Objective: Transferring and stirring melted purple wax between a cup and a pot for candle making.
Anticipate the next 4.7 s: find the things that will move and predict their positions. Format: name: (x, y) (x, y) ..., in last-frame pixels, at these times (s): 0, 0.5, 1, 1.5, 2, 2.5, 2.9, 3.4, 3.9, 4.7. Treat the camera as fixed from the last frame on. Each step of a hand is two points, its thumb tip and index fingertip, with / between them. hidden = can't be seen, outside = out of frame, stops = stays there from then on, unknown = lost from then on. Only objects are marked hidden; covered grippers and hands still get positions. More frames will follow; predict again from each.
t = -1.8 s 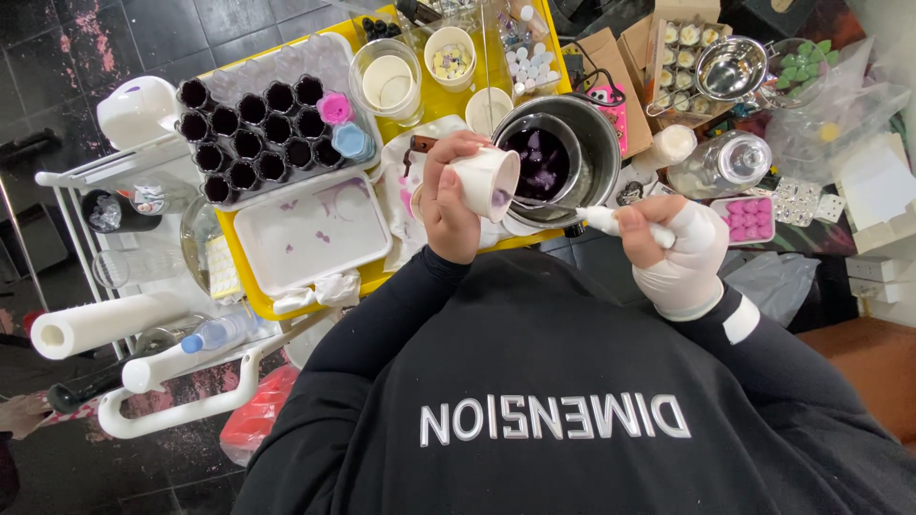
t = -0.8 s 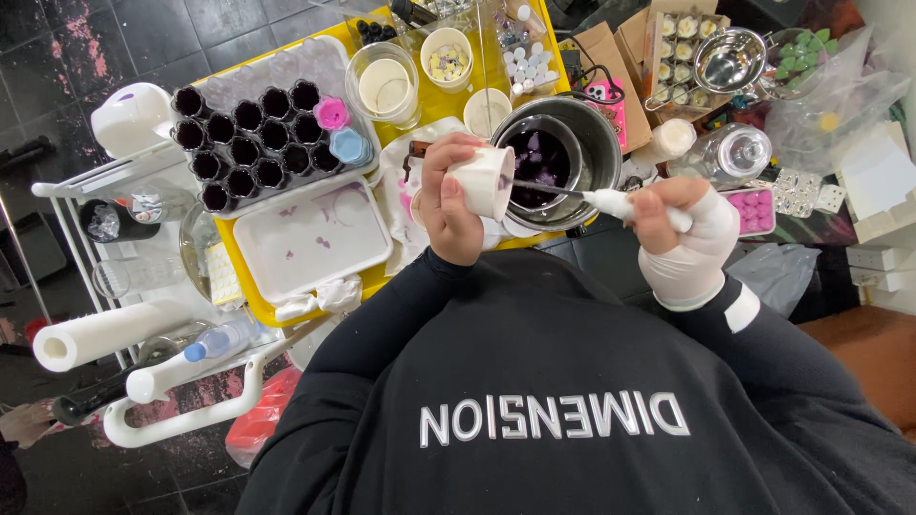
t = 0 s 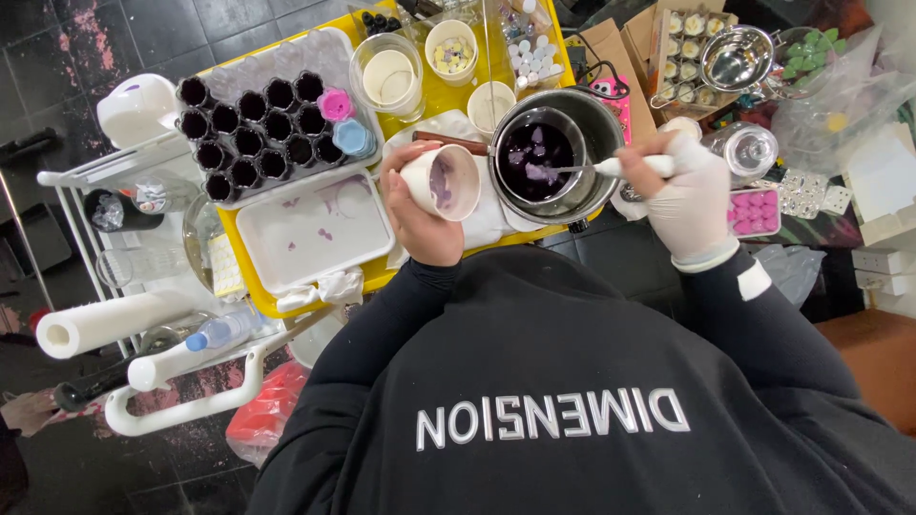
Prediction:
white paper cup with purple wax residue: (442, 182) (429, 199) (434, 203) (452, 195) (454, 195) (496, 158) (509, 173) (503, 187) (498, 199) (494, 201)
white-handled metal spatula: (608, 167) (597, 151) (596, 152) (605, 169) (624, 156) (663, 143) (588, 223) (586, 192) (579, 183) (593, 215)
left hand: (390, 178)/(416, 151) (379, 195)/(403, 172) (383, 193)/(414, 172) (413, 192)/(439, 153) (414, 183)/(441, 145) (459, 139)/(478, 119) (469, 134)/(506, 124) (465, 151)/(500, 148) (469, 160)/(505, 167) (466, 153)/(504, 168)
right hand: (623, 155)/(634, 156) (610, 136)/(622, 137) (609, 140)/(623, 141) (622, 174)/(644, 163) (651, 153)/(663, 144) (736, 121)/(737, 135) (592, 256)/(612, 246) (607, 204)/(626, 207) (614, 180)/(621, 187) (616, 227)/(639, 224)

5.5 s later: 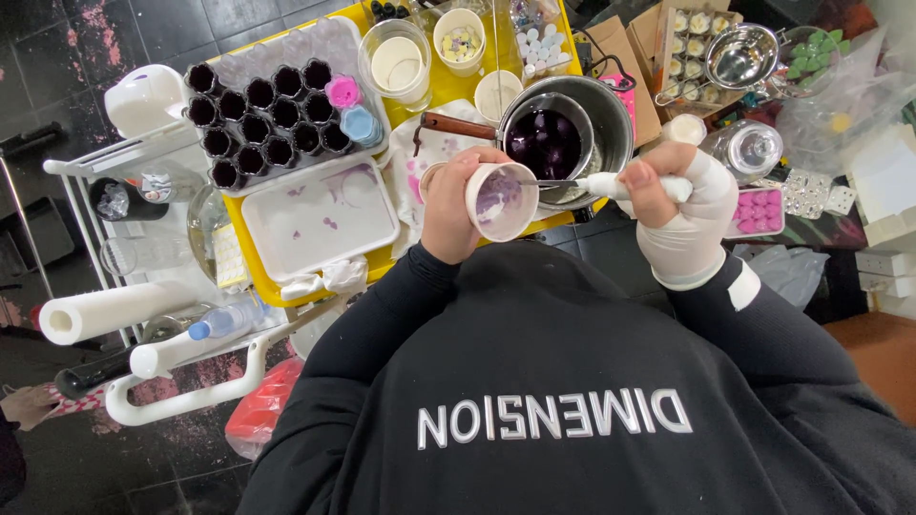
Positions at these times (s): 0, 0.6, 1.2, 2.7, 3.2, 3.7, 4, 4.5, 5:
white paper cup with purple wax residue: (501, 199) (503, 202) (507, 220) (517, 216) (518, 213) (513, 212) (512, 213) (523, 201) (550, 140)
white-handled metal spatula: (594, 185) (582, 208) (578, 213) (610, 211) (621, 208) (602, 222) (590, 219) (594, 214) (624, 147)
left hand: (472, 161)/(507, 166) (476, 160)/(511, 168) (491, 171)/(524, 189) (503, 171)/(530, 189) (503, 171)/(530, 186) (493, 165)/(526, 183) (493, 169)/(524, 188) (504, 164)/(527, 174) (541, 100)/(554, 112)
right hand: (636, 168)/(636, 181) (606, 203)/(630, 203) (602, 213)/(620, 214) (627, 228)/(650, 227) (647, 214)/(673, 221) (628, 222)/(647, 228) (610, 218)/(631, 219) (601, 246)/(618, 237) (671, 126)/(665, 140)

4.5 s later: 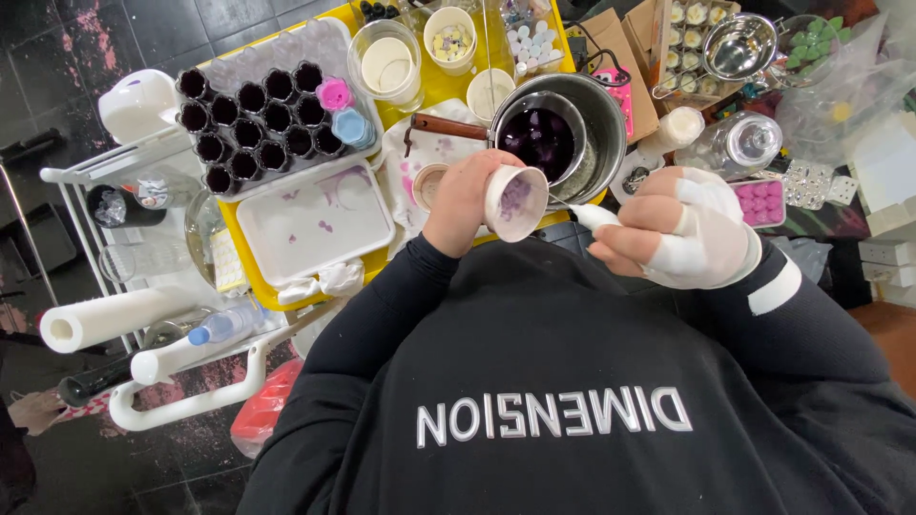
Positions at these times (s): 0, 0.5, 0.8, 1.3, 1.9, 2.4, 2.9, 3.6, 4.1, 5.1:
white paper cup with purple wax residue: (515, 200) (540, 138) (557, 131) (540, 122) (479, 177) (466, 195) (467, 194) (469, 198) (468, 196) (497, 164)
white-handled metal spatula: (584, 213) (615, 144) (616, 155) (605, 175) (602, 147) (601, 152) (625, 137) (627, 139) (631, 138) (673, 133)
left hand: (494, 163)/(518, 173) (530, 99)/(544, 110) (557, 105)/(572, 84) (524, 89)/(533, 60) (436, 134)/(485, 121) (426, 161)/(468, 148) (428, 158)/(470, 149) (430, 159)/(473, 153) (428, 163)/(473, 155) (455, 142)/(483, 119)
right hand: (591, 245)/(608, 237) (662, 121)/(657, 135) (647, 151)/(650, 162) (604, 196)/(620, 175) (612, 133)/(619, 132) (612, 145)/(622, 136) (647, 133)/(656, 122) (647, 139)/(659, 127) (657, 134)/(664, 123) (738, 110)/(733, 116)

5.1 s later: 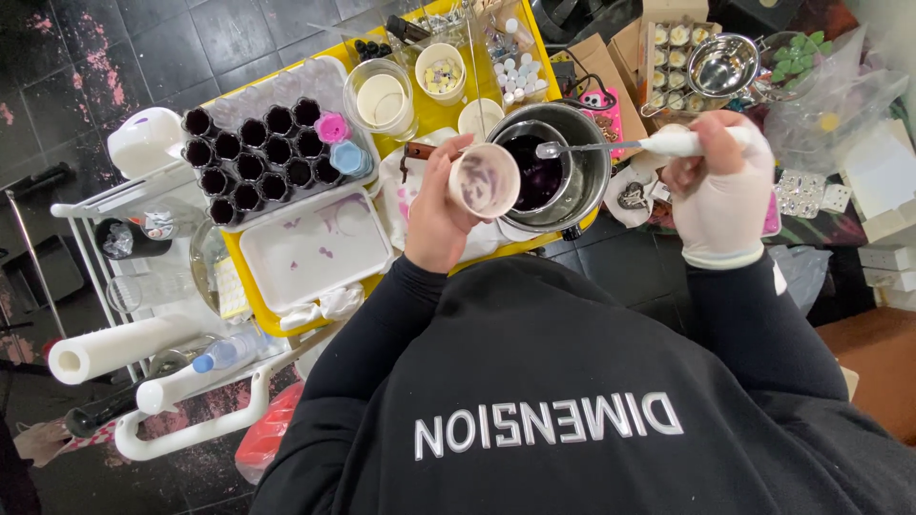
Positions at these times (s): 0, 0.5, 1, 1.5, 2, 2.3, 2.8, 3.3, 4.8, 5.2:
white paper cup with purple wax residue: (484, 180) (494, 191) (487, 192) (484, 191) (486, 193) (487, 194) (485, 202) (490, 200) (483, 204) (474, 205)
white-handled metal spatula: (651, 145) (552, 244) (535, 232) (557, 244) (554, 246) (535, 248) (550, 243) (548, 237) (568, 223) (574, 233)
left hand: (442, 161)/(468, 138) (462, 160)/(492, 162) (451, 165)/(484, 165) (438, 168)/(476, 157) (440, 168)/(478, 157) (444, 171)/(480, 163) (453, 170)/(486, 171) (452, 170)/(484, 167) (440, 187)/(475, 164) (434, 201)/(461, 164)
right hand: (711, 121)/(707, 127) (563, 298)/(567, 273) (534, 274)/(549, 259) (563, 280)/(577, 271) (569, 274)/(580, 265) (538, 292)/(550, 281) (553, 276)/(566, 266) (549, 269)/(561, 258) (600, 227)/(614, 232) (614, 229)/(628, 234)

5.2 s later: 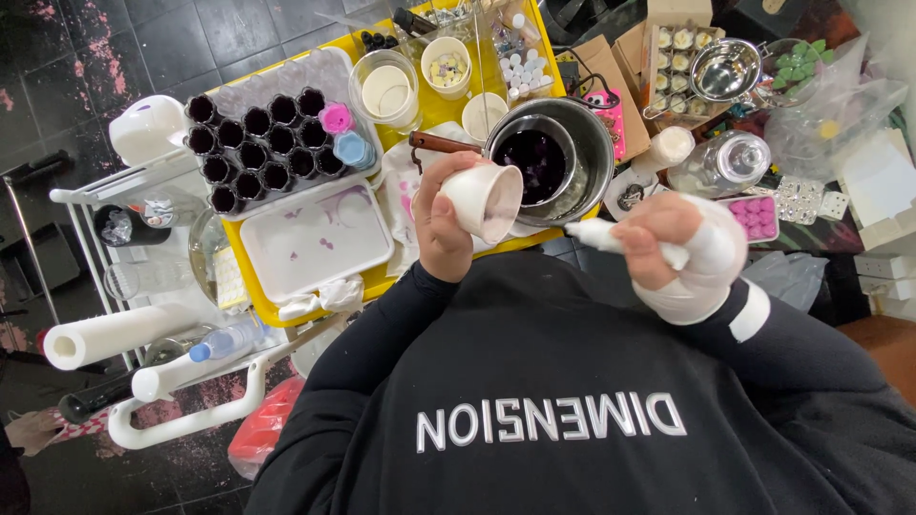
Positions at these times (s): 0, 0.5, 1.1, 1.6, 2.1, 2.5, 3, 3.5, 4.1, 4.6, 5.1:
white paper cup with purple wax residue: (482, 200) (482, 200) (484, 201) (496, 198) (497, 184) (489, 186) (476, 195) (474, 201) (485, 210) (487, 219) (492, 222)
white-handled metal spatula: (584, 230) (601, 208) (594, 248) (574, 241) (547, 238) (550, 242) (531, 258) (521, 270) (547, 244) (535, 254) (547, 259)
left hand: (443, 195)/(471, 159) (443, 203)/(463, 162) (445, 212)/(467, 168) (451, 158)/(486, 162) (453, 154)/(494, 138) (448, 163)/(475, 147) (432, 167)/(464, 155) (433, 170)/(473, 163) (452, 174)/(486, 171) (461, 179)/(494, 181) (468, 181)/(501, 184)
right hand: (624, 228)/(638, 233) (634, 215)/(652, 221) (632, 254)/(649, 254) (582, 274)/(593, 268) (547, 279)/(555, 268) (555, 274)/(565, 265) (537, 292)/(551, 284) (534, 315)/(539, 301) (553, 285)/(571, 276) (546, 298)/(555, 283) (560, 289)/(569, 277)

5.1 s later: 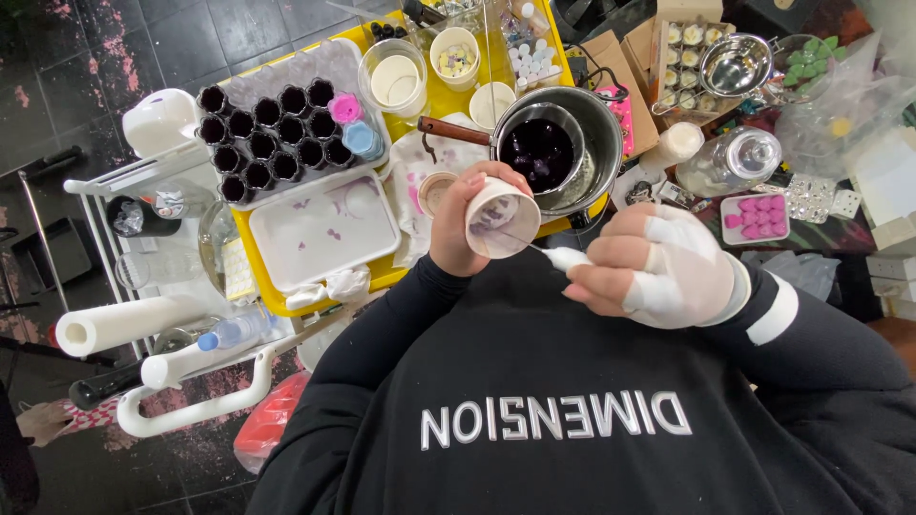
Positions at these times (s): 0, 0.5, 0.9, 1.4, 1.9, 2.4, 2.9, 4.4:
white paper cup with purple wax residue: (501, 219) (501, 216) (498, 211) (501, 214) (501, 214) (495, 208) (495, 207) (481, 217)
white-handled metal spatula: (557, 256) (576, 226) (570, 230) (563, 252) (580, 225) (560, 254) (577, 228) (569, 219)
left hand: (478, 178)/(511, 181) (475, 176)/(510, 179) (472, 173)/(503, 172) (476, 176)/(508, 177) (475, 177)/(509, 176) (467, 175)/(498, 168) (465, 174)/(495, 167) (453, 214)/(470, 187)
right hand: (570, 287)/(579, 274) (584, 256)/(598, 248) (576, 263)/(586, 253) (577, 280)/(587, 270) (589, 248)/(605, 244) (571, 281)/(579, 273) (587, 251)/(597, 246) (609, 199)/(606, 213)

